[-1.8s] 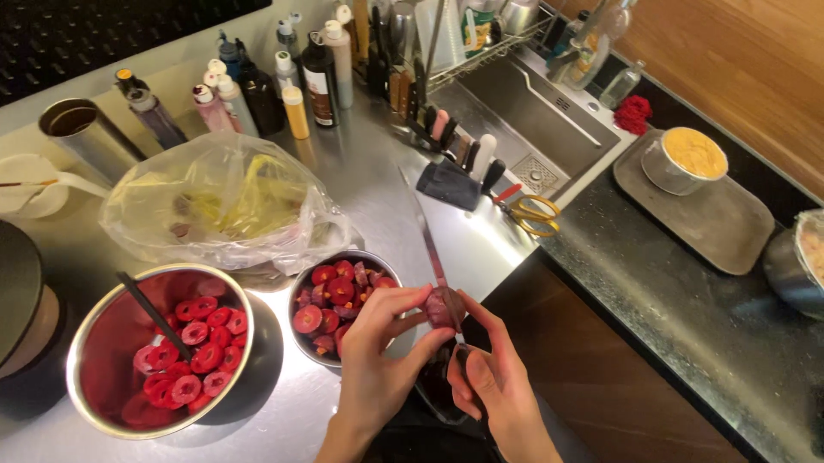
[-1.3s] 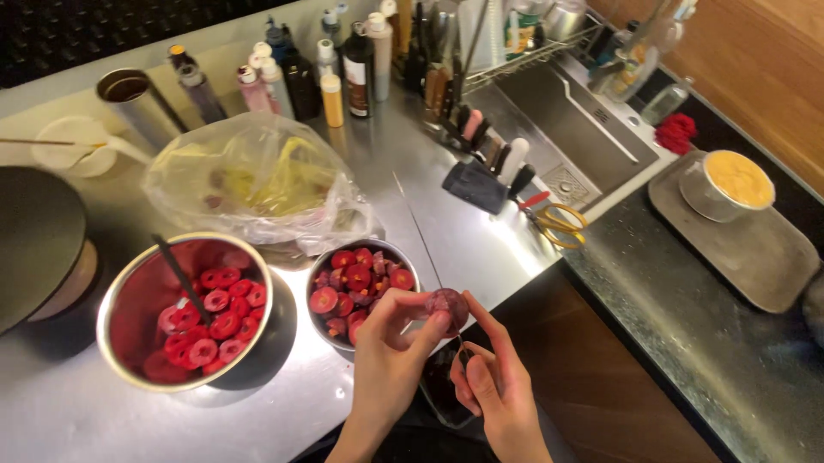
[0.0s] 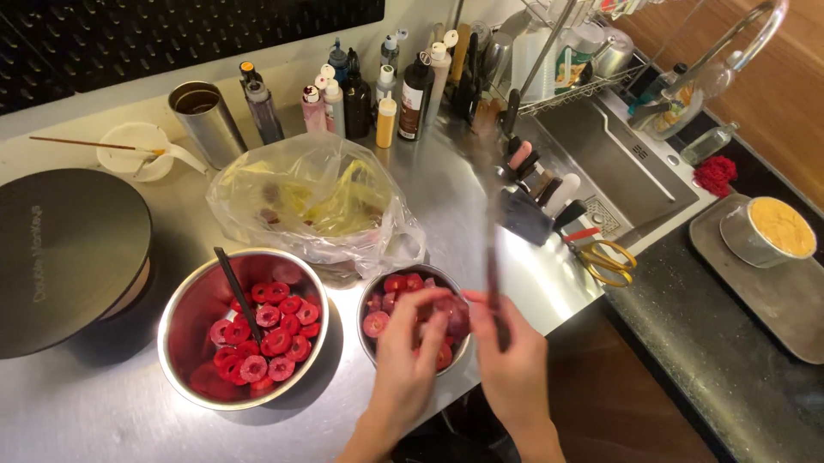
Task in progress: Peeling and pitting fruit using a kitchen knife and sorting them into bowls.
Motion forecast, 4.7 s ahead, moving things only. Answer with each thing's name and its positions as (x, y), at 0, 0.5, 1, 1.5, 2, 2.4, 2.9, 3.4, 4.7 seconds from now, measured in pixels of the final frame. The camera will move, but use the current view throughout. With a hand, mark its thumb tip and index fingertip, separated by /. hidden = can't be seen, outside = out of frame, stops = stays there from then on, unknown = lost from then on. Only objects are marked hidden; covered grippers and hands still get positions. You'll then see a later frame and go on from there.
large kitchen knife with black handle: (491, 238) (453, 255) (409, 363) (606, 301) (687, 358) (666, 447) outside outside outside
dark red plum: (449, 316) (445, 319) (495, 337) (544, 354) (622, 410) (671, 427) (688, 450) outside outside
left hand: (442, 318)/(440, 294) (432, 313)/(455, 323) (436, 355)/(438, 377) (407, 297)/(400, 295) (633, 418)/(615, 390) (665, 423)/(660, 405) (685, 455)/(680, 434) outside/(695, 450) outside
right hand: (477, 306)/(471, 295) (456, 315)/(467, 327) (444, 370)/(453, 363) (573, 338)/(536, 347) (688, 420)/(664, 381) outside/(733, 462) outside outside outside

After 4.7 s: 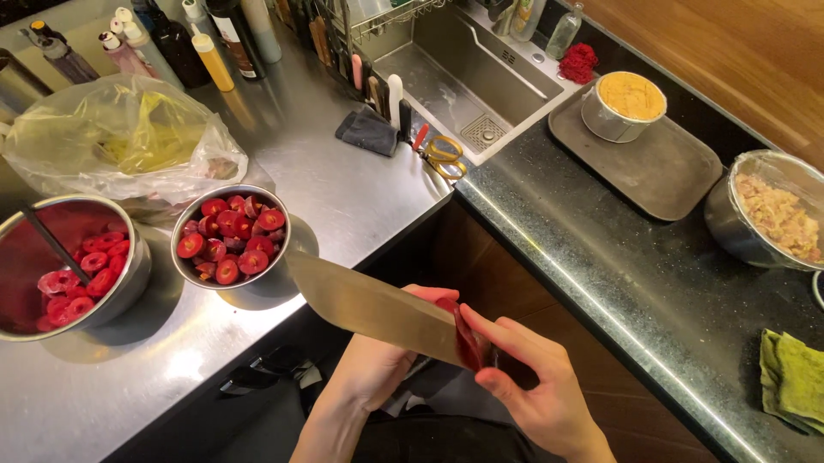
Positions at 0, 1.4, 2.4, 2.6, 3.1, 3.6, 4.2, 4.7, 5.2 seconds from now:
large kitchen knife with black handle: (397, 319) (376, 369) (387, 346) (384, 342) (379, 356) (386, 349) (380, 334) (387, 323) (383, 325)
dark red plum: (457, 322) (449, 346) (454, 325) (457, 331) (446, 330) (450, 337) (439, 314) (444, 316) (449, 318)
left hand: (435, 318)/(449, 297) (429, 351)/(452, 326) (434, 351)/(449, 302) (434, 352)/(451, 308) (433, 328)/(446, 313) (416, 331)/(434, 319) (421, 310)/(438, 289) (433, 333)/(437, 293) (436, 338)/(440, 291)
right hand: (470, 376)/(468, 306) (470, 413)/(461, 342) (469, 394)/(474, 316) (473, 394)/(472, 326) (460, 395)/(466, 321) (466, 404)/(470, 326) (459, 378)/(456, 320) (462, 379)/(465, 313) (464, 373)/(462, 316)

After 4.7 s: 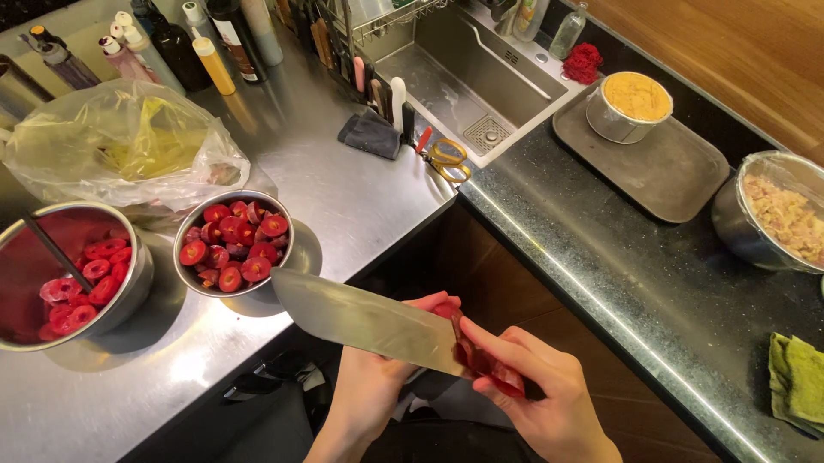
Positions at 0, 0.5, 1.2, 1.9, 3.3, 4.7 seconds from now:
large kitchen knife with black handle: (393, 329) (389, 332) (389, 334) (391, 340) (404, 317) (401, 214)
dark red plum: (449, 322) (455, 324) (451, 328) (451, 319) (454, 320) (70, 288)
left hand: (439, 338)/(442, 298) (443, 345)/(446, 296) (436, 369)/(435, 309) (443, 345)/(444, 296) (438, 352)/(441, 307) (79, 287)/(57, 283)
right hand: (468, 385)/(471, 319) (471, 379)/(468, 323) (467, 391)/(469, 318) (466, 387)/(475, 313) (478, 381)/(473, 320) (391, 268)/(422, 232)

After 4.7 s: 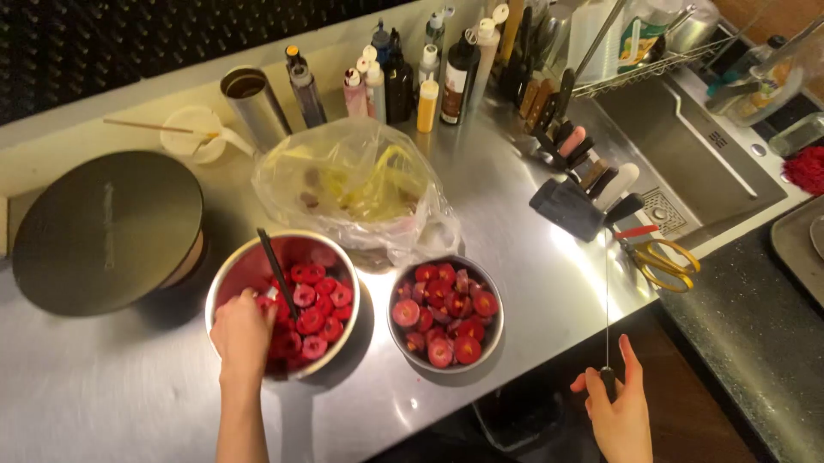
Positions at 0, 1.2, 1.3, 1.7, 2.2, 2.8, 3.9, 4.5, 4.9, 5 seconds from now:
large kitchen knife with black handle: (606, 315) (573, 291) (580, 298) (600, 307) (750, 380) (806, 438) (799, 441) (792, 441) (781, 441) (788, 440)
dark red plum: hidden hidden hidden (462, 268) (715, 419) outside outside outside outside outside
left hand: (273, 306)/(255, 297) (309, 224)/(313, 214) (306, 224)/(307, 212) (431, 263)/(466, 236) (724, 434)/(704, 379) outside/(757, 429) outside outside outside outside
right hand: (590, 374)/(626, 340) (551, 349)/(585, 314) (553, 356)/(588, 319) (624, 386)/(580, 340) outside/(742, 429) outside outside outside outside outside

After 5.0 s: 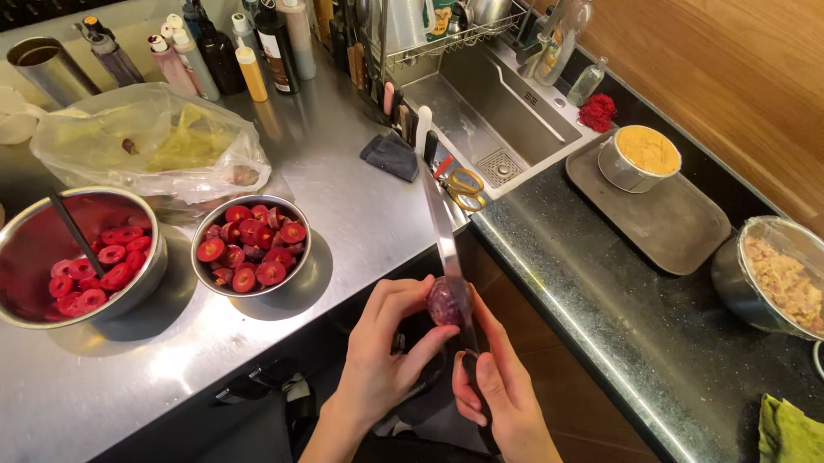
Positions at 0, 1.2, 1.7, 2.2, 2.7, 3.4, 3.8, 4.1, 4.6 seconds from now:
large kitchen knife with black handle: (449, 261) (490, 310) (475, 291) (638, 277) (420, 240) (229, 186) (312, 158) (302, 198) (303, 173)
dark red plum: (448, 302) (464, 325) (453, 311) (389, 256) (332, 249) (265, 240) (212, 237) (208, 226) (214, 228)
red plum half with pit: hidden hidden hidden hidden hidden hidden (266, 220) (279, 239) (260, 239)
left hand: (451, 332)/(430, 281) (469, 377)/(437, 297) (460, 340)/(436, 288) (389, 275)/(374, 237) (396, 300)/(397, 292) (257, 224)/(277, 258) (210, 209)/(220, 251) (177, 219)/(219, 216) (199, 224)/(219, 218)
right hand: (485, 359)/(471, 295) (514, 397)/(489, 324) (505, 379)/(481, 315) (518, 368)/(535, 296) (397, 282)/(409, 301) (259, 229)/(278, 235) (278, 203)/(280, 216) (292, 221)/(293, 238) (291, 235)/(304, 210)

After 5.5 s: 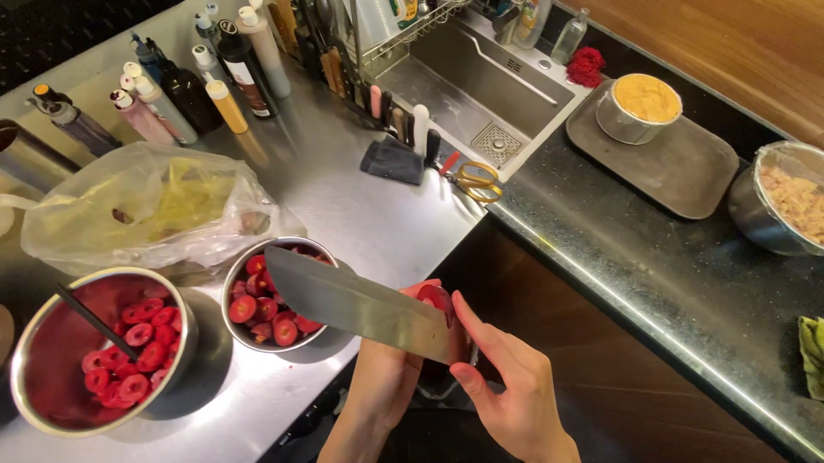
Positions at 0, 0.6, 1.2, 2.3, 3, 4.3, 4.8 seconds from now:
large kitchen knife with black handle: (384, 315) (459, 347) (470, 372) (479, 379) (494, 335) (447, 379) (448, 385)
dark red plum: (434, 304) (512, 332) (542, 353) (559, 375) (455, 341) (485, 350) (502, 360)
left hand: (422, 308)/(430, 286) (507, 342)/(509, 312) (527, 363)/(544, 329) (548, 419)/(540, 350) (436, 343)/(444, 317) (498, 392)/(476, 334) (499, 408)/(492, 339)
right hand: (448, 363)/(464, 300) (562, 393)/(540, 329) (583, 405)/(550, 347) (601, 415)/(554, 352) (514, 340)/(495, 326) (528, 408)/(513, 350) (549, 416)/(527, 355)

